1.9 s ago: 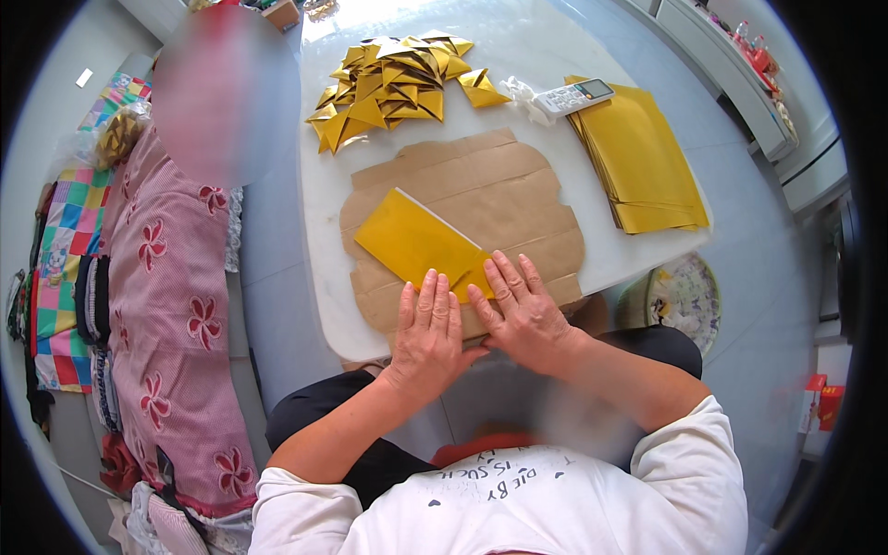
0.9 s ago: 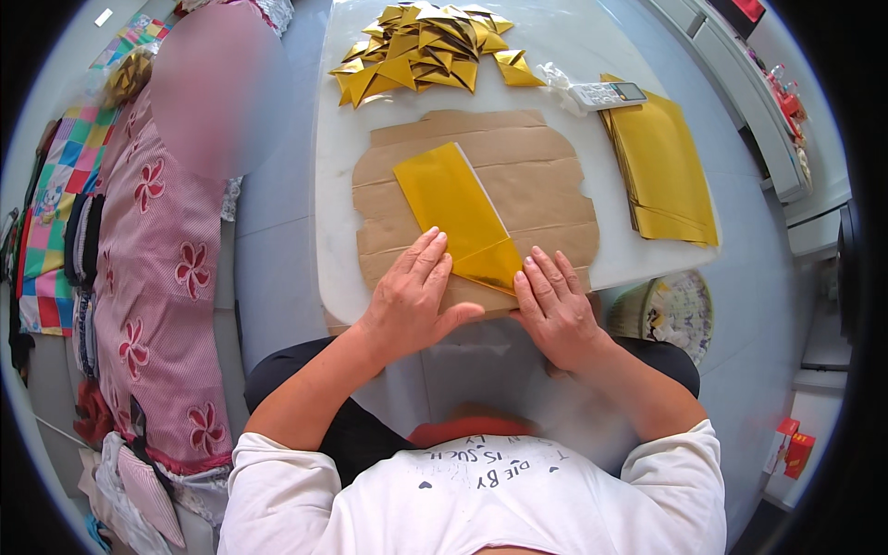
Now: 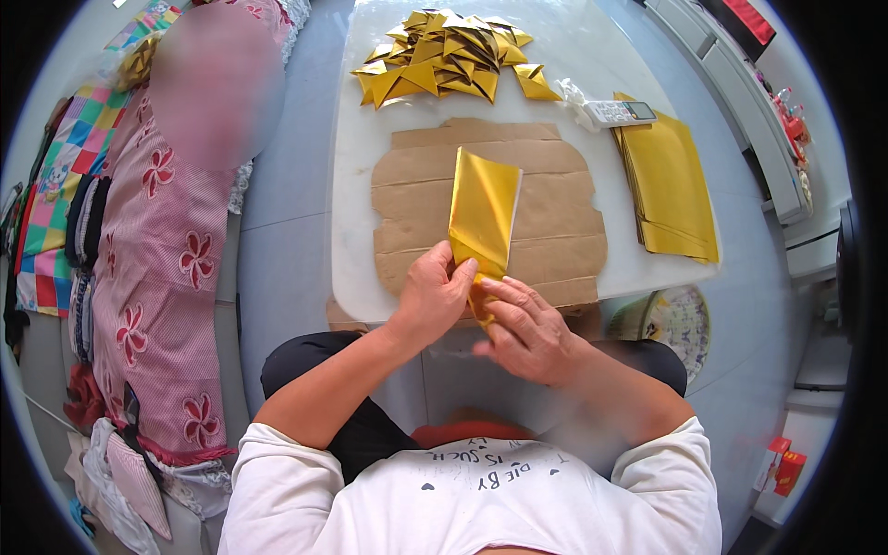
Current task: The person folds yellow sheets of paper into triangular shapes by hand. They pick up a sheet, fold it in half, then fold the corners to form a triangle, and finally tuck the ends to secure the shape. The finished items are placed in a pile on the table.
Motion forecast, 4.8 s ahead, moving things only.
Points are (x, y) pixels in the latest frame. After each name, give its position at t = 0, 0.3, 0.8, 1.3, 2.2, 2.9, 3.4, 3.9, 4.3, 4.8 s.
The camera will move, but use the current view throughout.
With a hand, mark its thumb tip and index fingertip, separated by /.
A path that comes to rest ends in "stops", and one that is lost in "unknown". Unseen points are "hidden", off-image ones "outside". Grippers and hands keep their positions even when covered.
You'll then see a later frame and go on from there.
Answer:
gold paper sheet: (481, 229) (476, 213) (475, 236) (461, 251) (461, 254) (461, 248) (462, 243) (464, 239) (460, 230) (457, 238)
left hand: (476, 257)/(473, 264) (428, 248)/(421, 252) (397, 201)/(402, 186) (397, 197)/(418, 182) (446, 269)/(448, 246) (440, 286)/(457, 273) (449, 287)/(454, 281) (456, 264)/(448, 264) (455, 261)/(449, 253) (453, 258)/(449, 251)
right hand: (483, 344)/(498, 321) (528, 266)/(585, 189) (534, 263)/(542, 217) (533, 293)/(513, 259) (512, 308)/(501, 287) (533, 294)/(529, 281) (532, 290)/(534, 288) (524, 274)/(533, 279) (492, 316)/(506, 274) (466, 352)/(468, 290)

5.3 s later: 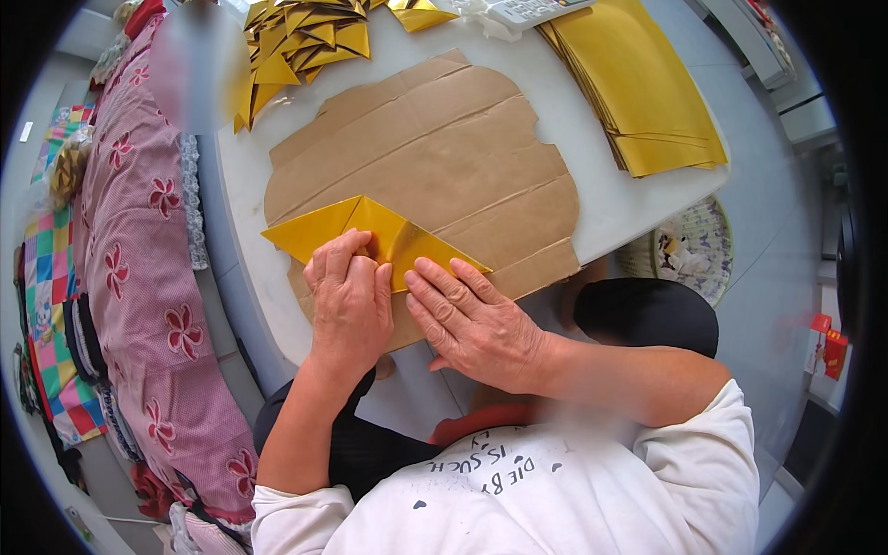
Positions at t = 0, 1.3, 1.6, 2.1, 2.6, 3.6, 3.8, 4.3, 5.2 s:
left hand: (383, 270)/(375, 261) (384, 267)/(379, 264) (385, 270)/(379, 259) (386, 266)/(384, 256) (394, 276)/(408, 235) (391, 265)/(409, 227) (393, 264)/(411, 227) (406, 275)/(406, 231) (419, 319)/(362, 279)

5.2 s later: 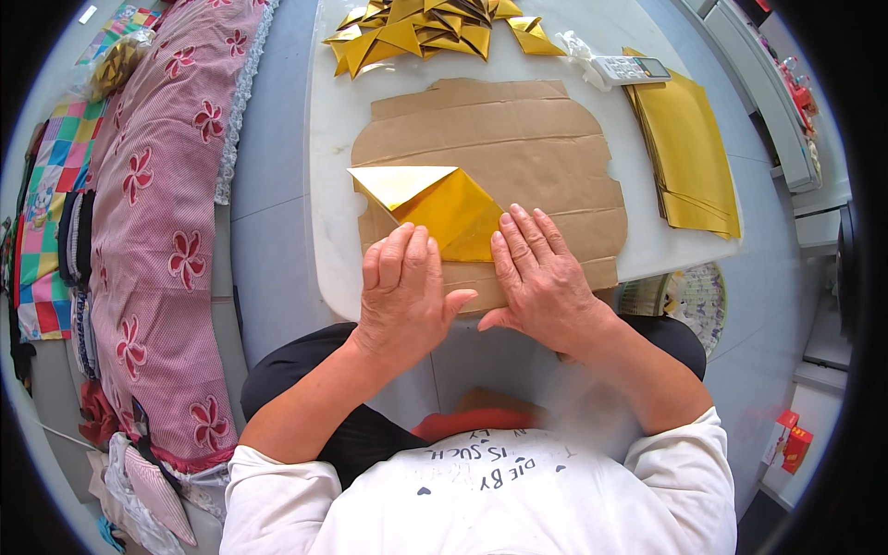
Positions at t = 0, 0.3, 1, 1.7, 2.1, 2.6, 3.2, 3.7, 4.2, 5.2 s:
gold paper sheet: (447, 215) (446, 214) (450, 212) (464, 213) (468, 214) (467, 215) (492, 192) (486, 259) (493, 259) (493, 245)
left hand: (475, 294)/(431, 244) (492, 312)/(462, 255) (498, 313)/(462, 255) (507, 316)/(476, 257) (428, 193)/(404, 192) (433, 190)/(427, 170) (426, 195)/(419, 186) (452, 293)/(455, 274) (456, 293)/(482, 235) (453, 288)/(466, 259)
right hand: (481, 324)/(502, 236) (482, 321)/(483, 242) (532, 327)/(536, 250) (533, 245)/(531, 233) (537, 241)/(536, 241) (529, 243)/(530, 234) (548, 219)/(553, 174) (502, 309)/(510, 238) (499, 319)/(506, 236) (527, 283)/(529, 252)

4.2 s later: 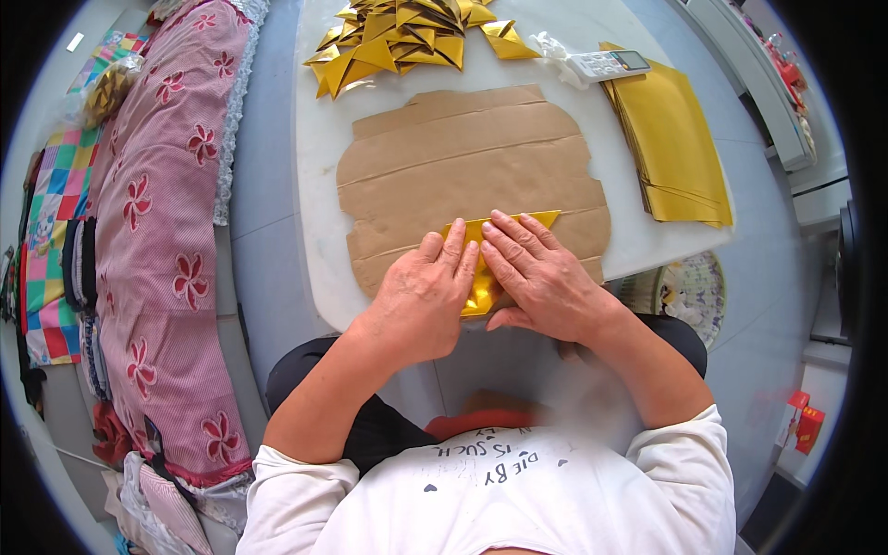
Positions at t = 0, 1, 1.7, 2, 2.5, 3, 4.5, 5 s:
gold paper sheet: (479, 266) (477, 253) (463, 246) (462, 248) (461, 250) (461, 249) (474, 244) (478, 244)
left hand: (445, 301)/(467, 244) (441, 297)/(451, 269) (433, 237)/(432, 236) (430, 234)/(428, 235) (430, 234)/(427, 235) (430, 233)/(427, 234) (507, 309)/(465, 220) (503, 325)/(462, 217)
right hand: (488, 324)/(490, 243) (514, 287)/(514, 257) (510, 258)/(523, 255) (513, 257)/(523, 255) (514, 259)/(523, 256) (514, 259)/(521, 256) (507, 260)/(516, 242) (515, 316)/(526, 239)

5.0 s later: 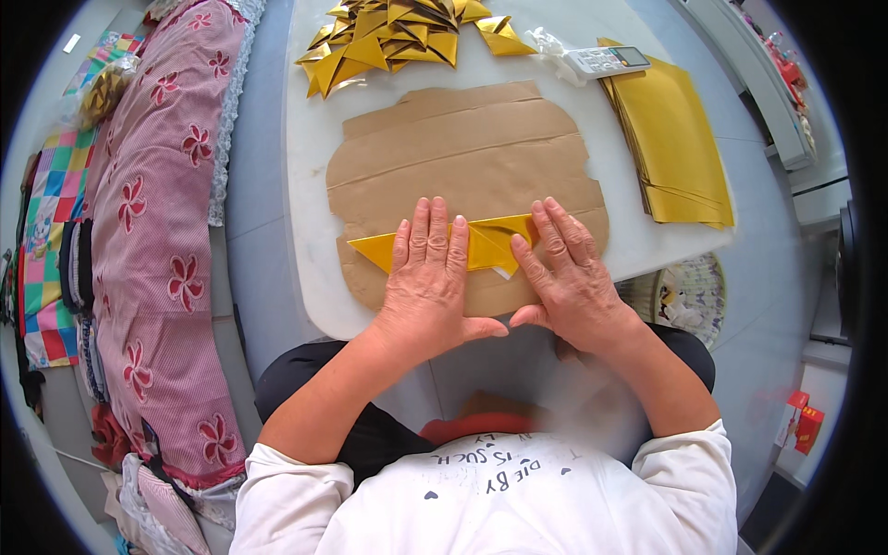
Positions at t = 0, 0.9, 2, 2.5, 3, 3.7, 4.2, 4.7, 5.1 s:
gold paper sheet: (472, 246) (494, 275) (498, 189) (508, 201) (495, 215) (466, 160) (476, 131) (490, 139) (491, 140)
left hand: (498, 329)/(456, 218) (488, 280)/(520, 269) (481, 240)/(474, 245) (466, 268)/(475, 191) (470, 280)/(490, 270) (456, 239)/(468, 220) (470, 222)/(476, 206) (482, 228)/(480, 218) (481, 223)/(437, 177)
right hand: (510, 321)/(522, 241) (503, 243)/(503, 267) (511, 194)/(510, 209) (532, 185)/(529, 199) (516, 201)/(515, 217) (522, 234)/(502, 211) (533, 184)/(517, 183) (527, 177)/(527, 195) (523, 182)/(522, 194)

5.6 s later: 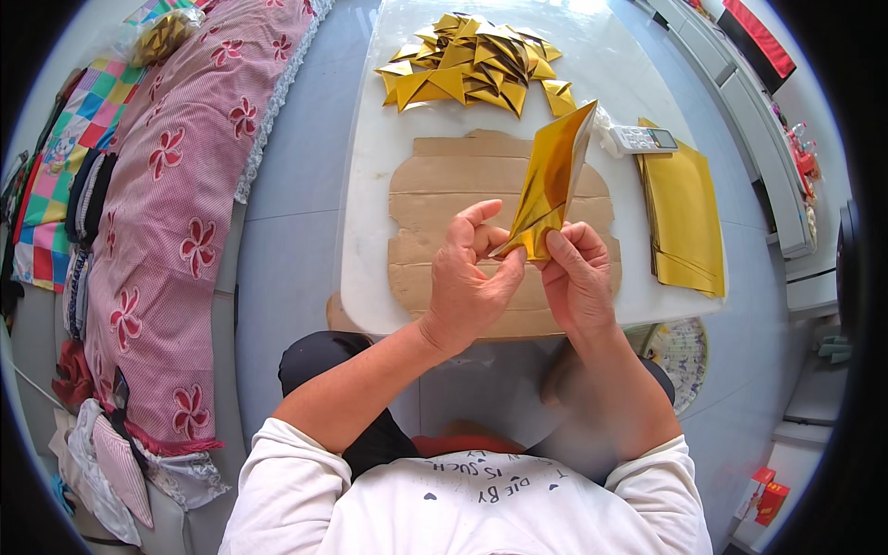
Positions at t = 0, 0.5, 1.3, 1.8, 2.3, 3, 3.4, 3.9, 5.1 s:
gold paper sheet: (548, 190) (544, 192) (517, 198) (503, 190) (515, 199) (519, 207) (522, 213) (535, 236) (545, 228)
left hand: (520, 253)/(494, 204) (516, 253)/(496, 210) (509, 245)/(508, 247) (492, 228)/(493, 235) (501, 234)/(503, 243) (510, 245)/(509, 255) (506, 236)/(503, 244) (507, 252)/(500, 252) (522, 265)/(520, 257)
right hand: (560, 236)/(561, 239) (557, 234)/(556, 240) (537, 243)/(535, 248) (521, 252)/(522, 252) (537, 240)/(534, 252) (541, 241)/(541, 255) (557, 235)/(542, 233) (541, 247)/(536, 246) (544, 245)/(537, 252)

